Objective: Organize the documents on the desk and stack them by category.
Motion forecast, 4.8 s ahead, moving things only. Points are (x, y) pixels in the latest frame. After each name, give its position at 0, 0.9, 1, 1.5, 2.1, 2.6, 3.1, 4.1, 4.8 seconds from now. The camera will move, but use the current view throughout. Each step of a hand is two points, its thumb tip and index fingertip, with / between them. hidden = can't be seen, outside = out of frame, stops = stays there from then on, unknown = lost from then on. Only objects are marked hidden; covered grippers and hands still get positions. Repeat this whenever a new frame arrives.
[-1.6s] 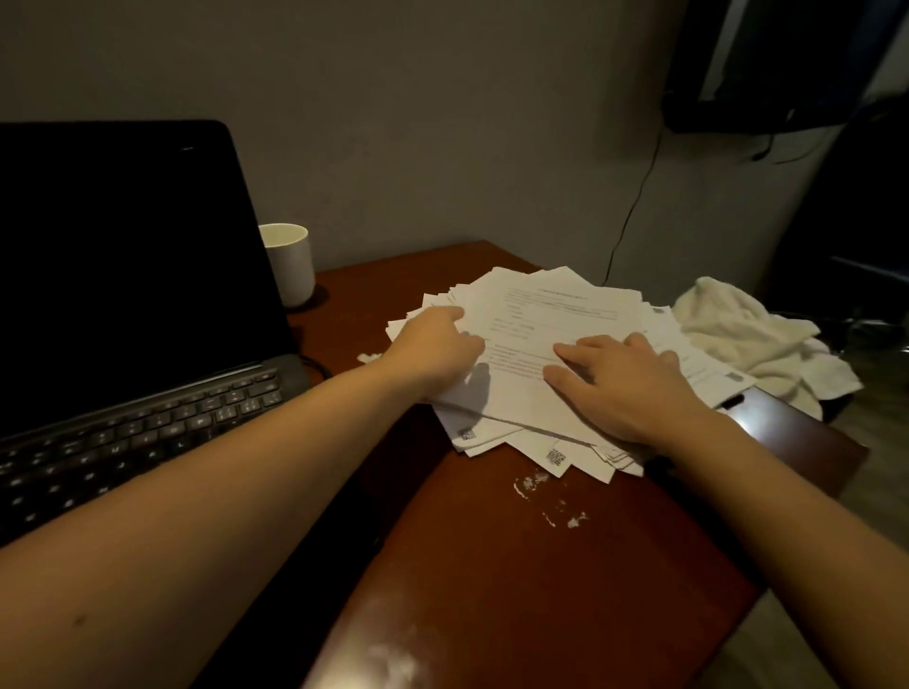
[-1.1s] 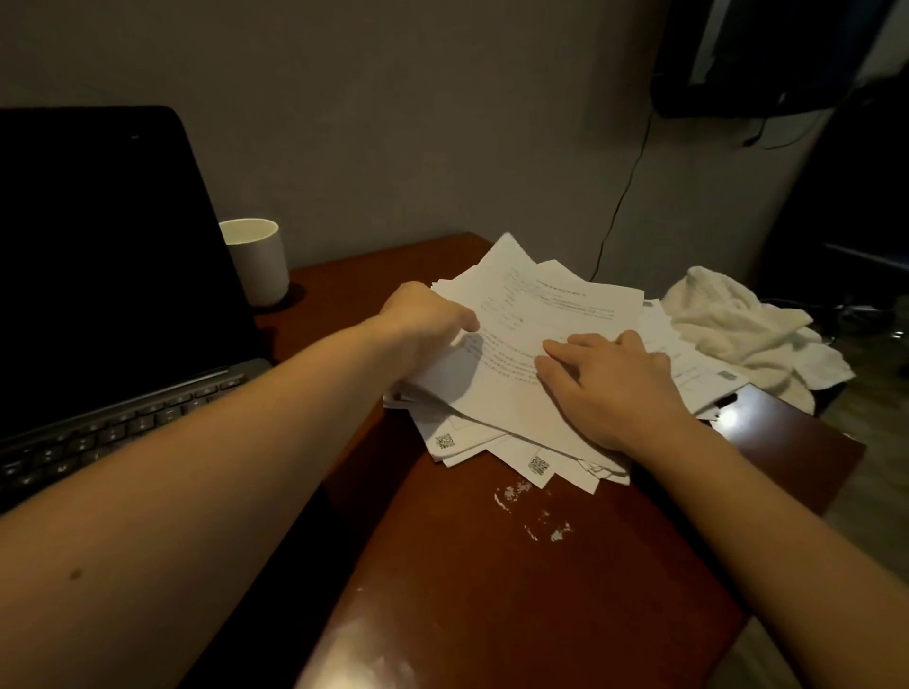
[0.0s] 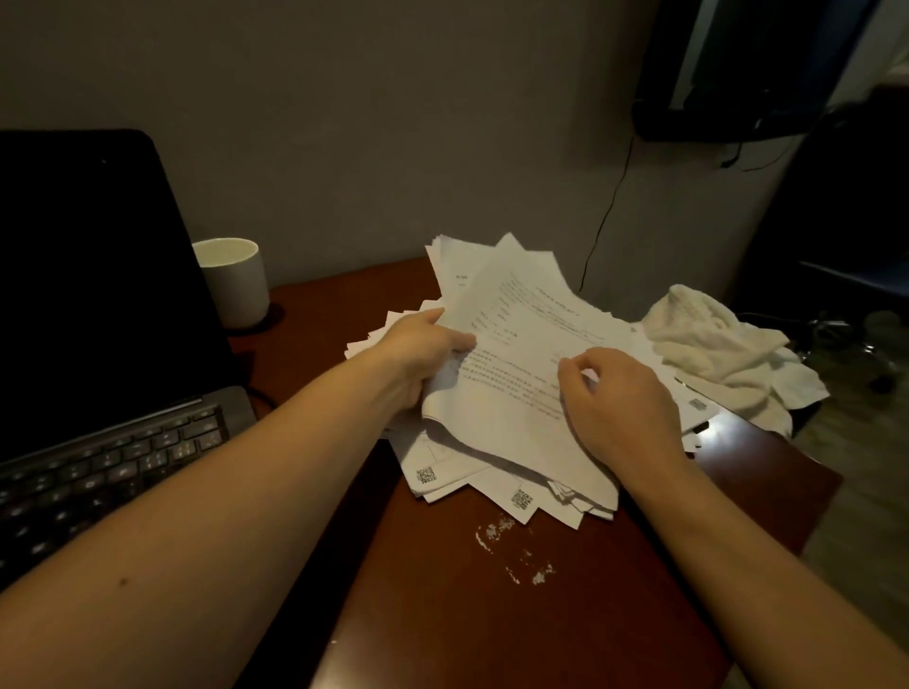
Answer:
signed form paper bundle: (523, 369) outside outside outside outside outside hidden hidden hidden
left hand: (475, 346)/(470, 325) outside outside outside outside outside unknown
right hand: (563, 355)/(567, 368) (125, 471)/(152, 419) (7, 524)/(53, 456) outside outside outside outside outside outside

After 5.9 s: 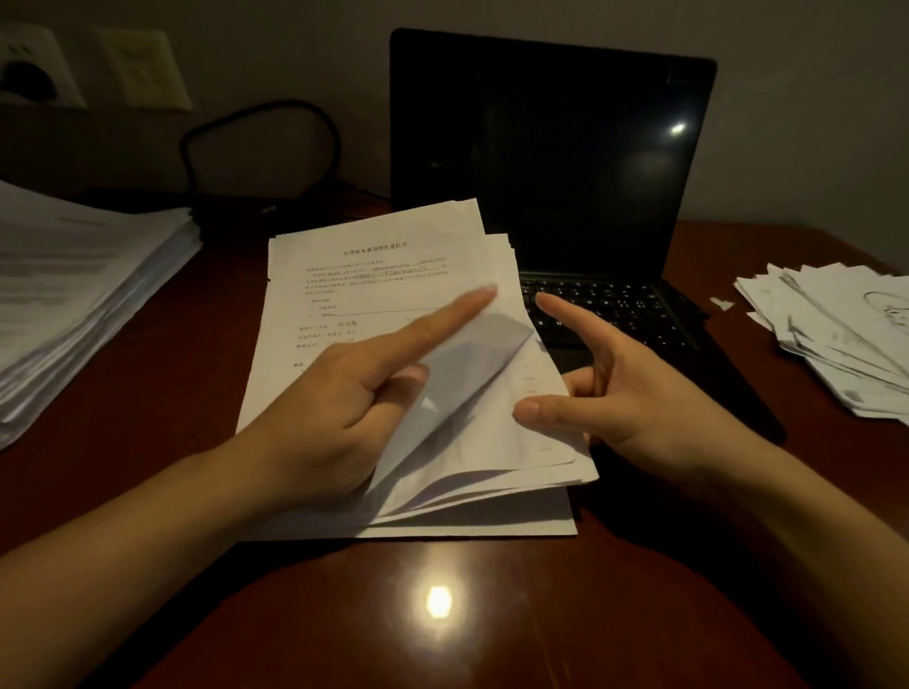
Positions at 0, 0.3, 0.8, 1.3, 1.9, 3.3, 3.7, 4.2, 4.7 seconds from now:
signed form paper bundle: (384, 330) (385, 334) (382, 329) (460, 379) (475, 320) (467, 163) (472, 172) (446, 197) (264, 205)
left hand: (427, 368)/(486, 284) (435, 383)/(518, 338) (443, 386)/(467, 295) (485, 401)/(474, 265) (364, 299)/(366, 258) (340, 257)/(332, 206) (342, 268)/(316, 167) (308, 253)/(255, 139) (34, 213)/(19, 127)
right hand: (519, 414)/(537, 282) (524, 412)/(538, 278) (531, 349)/(557, 281) (540, 381)/(562, 294) (575, 321)/(555, 272) (522, 276)/(536, 225) (530, 274)/(536, 223) (495, 283)/(495, 218) (311, 236)/(322, 158)

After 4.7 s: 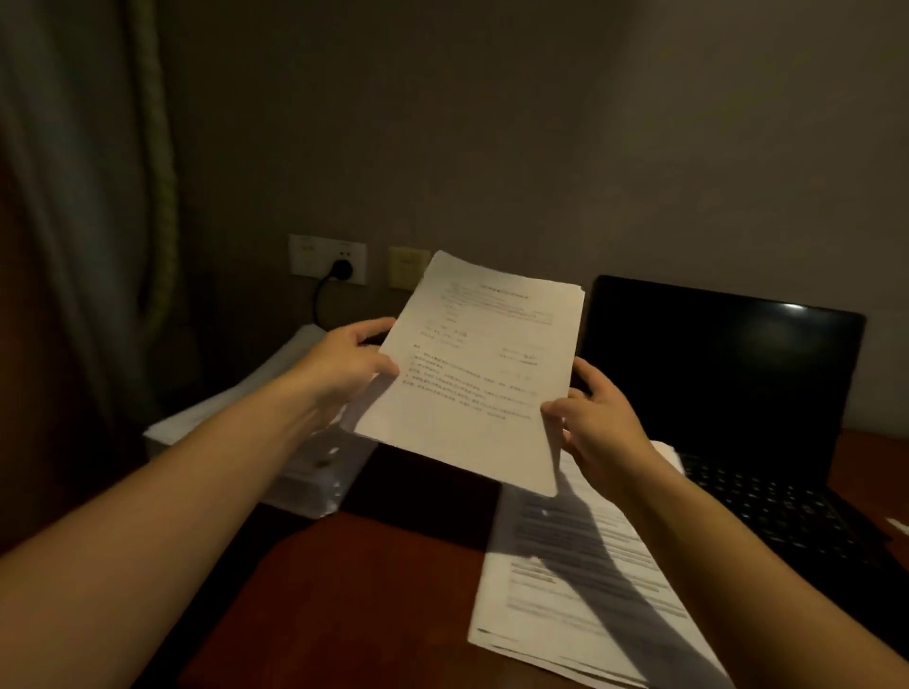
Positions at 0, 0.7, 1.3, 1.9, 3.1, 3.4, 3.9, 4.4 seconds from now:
signed form paper bundle: (476, 367) (331, 403) (304, 395) stops
densely printed paper bundle: (589, 561) (589, 561) (589, 561) (589, 561) (592, 514) (596, 515) (594, 516) (587, 514)
left hand: (395, 373)/(393, 323) (238, 394)/(250, 383) (406, 410)/(394, 386) (667, 652)/(648, 547) (642, 572)/(682, 527) (628, 558)/(669, 473) (680, 667)/(673, 519) (618, 552)/(653, 462)
right hand: (544, 409)/(554, 357) (349, 431)/(361, 417) (431, 443)/(442, 433) (755, 630)/(745, 577) (711, 580)/(702, 478) (710, 599)/(694, 504) (706, 628)/(703, 524) (694, 610)/(705, 499)

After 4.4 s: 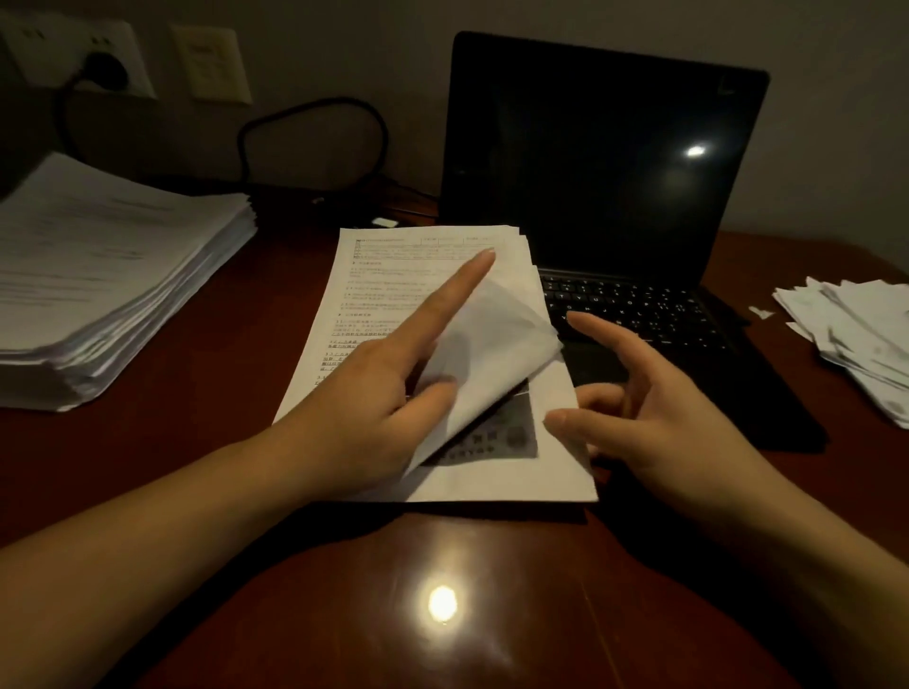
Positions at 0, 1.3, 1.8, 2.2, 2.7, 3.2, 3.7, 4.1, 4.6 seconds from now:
densely printed paper bundle: (426, 341) (443, 195) (435, 131) (447, 160) (371, 170) (111, 192) (50, 262) (52, 262) outside
left hand: (462, 377)/(493, 256) (337, 248)/(334, 183) (309, 190)/(289, 121) (328, 228)/(310, 148) (259, 206)/(205, 109) outside outside outside (158, 233)/(142, 198)
right hand: (546, 422)/(569, 303) (555, 271)/(562, 215) (540, 216)/(566, 174) (521, 247)/(526, 206) (471, 211)/(472, 181) (197, 196)/(230, 143) (112, 278)/(162, 229) (97, 273)/(164, 248) (254, 244)/(301, 220)

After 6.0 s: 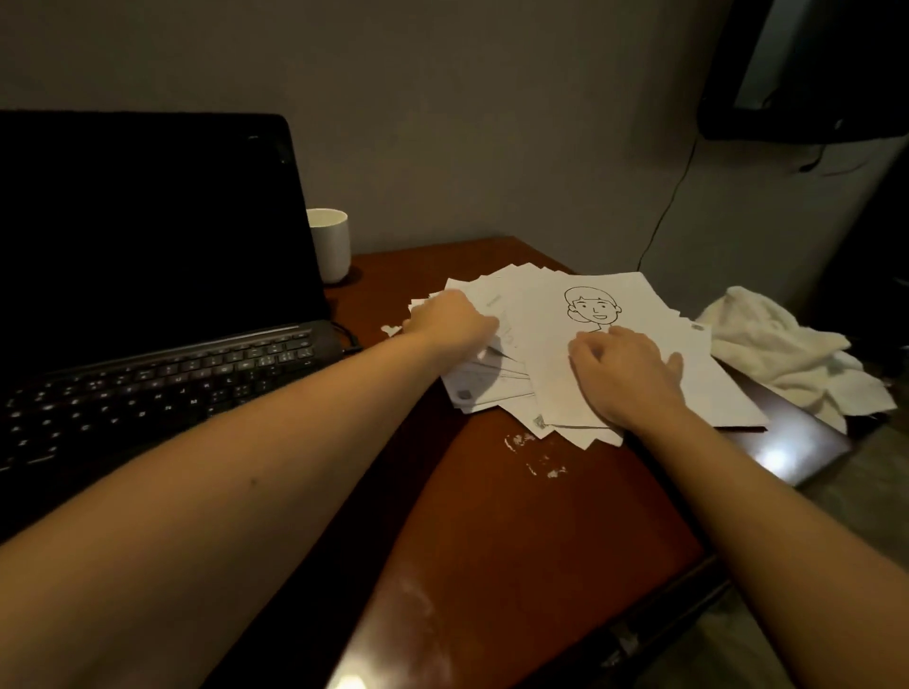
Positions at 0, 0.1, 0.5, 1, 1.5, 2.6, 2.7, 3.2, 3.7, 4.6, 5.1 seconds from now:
paper bundle with portrait drawing: (611, 348) (614, 349) (610, 349) (568, 331) (259, 326) outside stops
paper bundle with table and QR code: hidden hidden hidden (486, 248) (53, 204) outside outside outside outside outside outside
left hand: (491, 319)/(473, 324) (481, 302)/(460, 309) (527, 277)/(521, 300) (515, 345)/(507, 324) (124, 266)/(149, 252) outside outside outside outside outside outside
right hand: (578, 336)/(575, 339) (582, 336)/(576, 346) (579, 325)/(581, 344) (584, 327)/(569, 331) (373, 306)/(391, 296) (19, 383)/(25, 430) outside/(53, 428) outside outside outside outside

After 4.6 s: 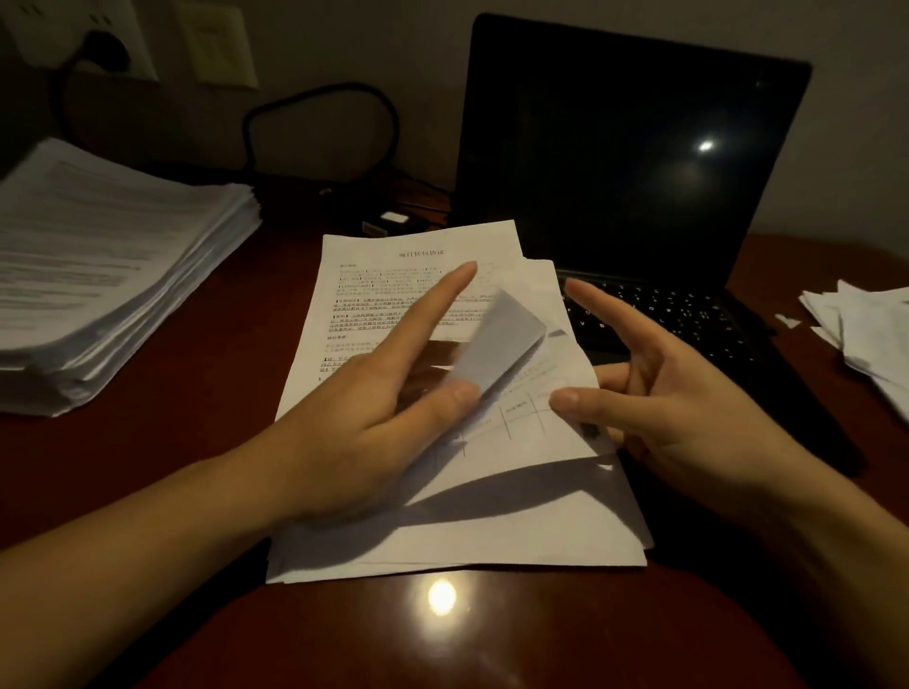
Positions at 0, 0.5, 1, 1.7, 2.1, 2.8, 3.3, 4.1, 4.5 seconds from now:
paper bundle with table and QR code: (433, 355) (442, 345) (494, 373) (531, 274) (589, 123) (259, 119) outside outside outside
left hand: (487, 387)/(476, 248) (471, 369)/(475, 262) (477, 364)/(462, 261) (405, 259)/(410, 237) (437, 193)/(404, 76) (161, 163)/(91, 44) outside (401, 356)/(380, 281) (385, 273)/(352, 265)
right hand: (561, 408)/(569, 264) (591, 319)/(583, 274) (573, 383)/(619, 264) (634, 337)/(711, 207) (637, 238)/(666, 167) (403, 174)/(389, 132) (127, 256)/(162, 175) (505, 402)/(513, 346) (556, 416)/(566, 395)

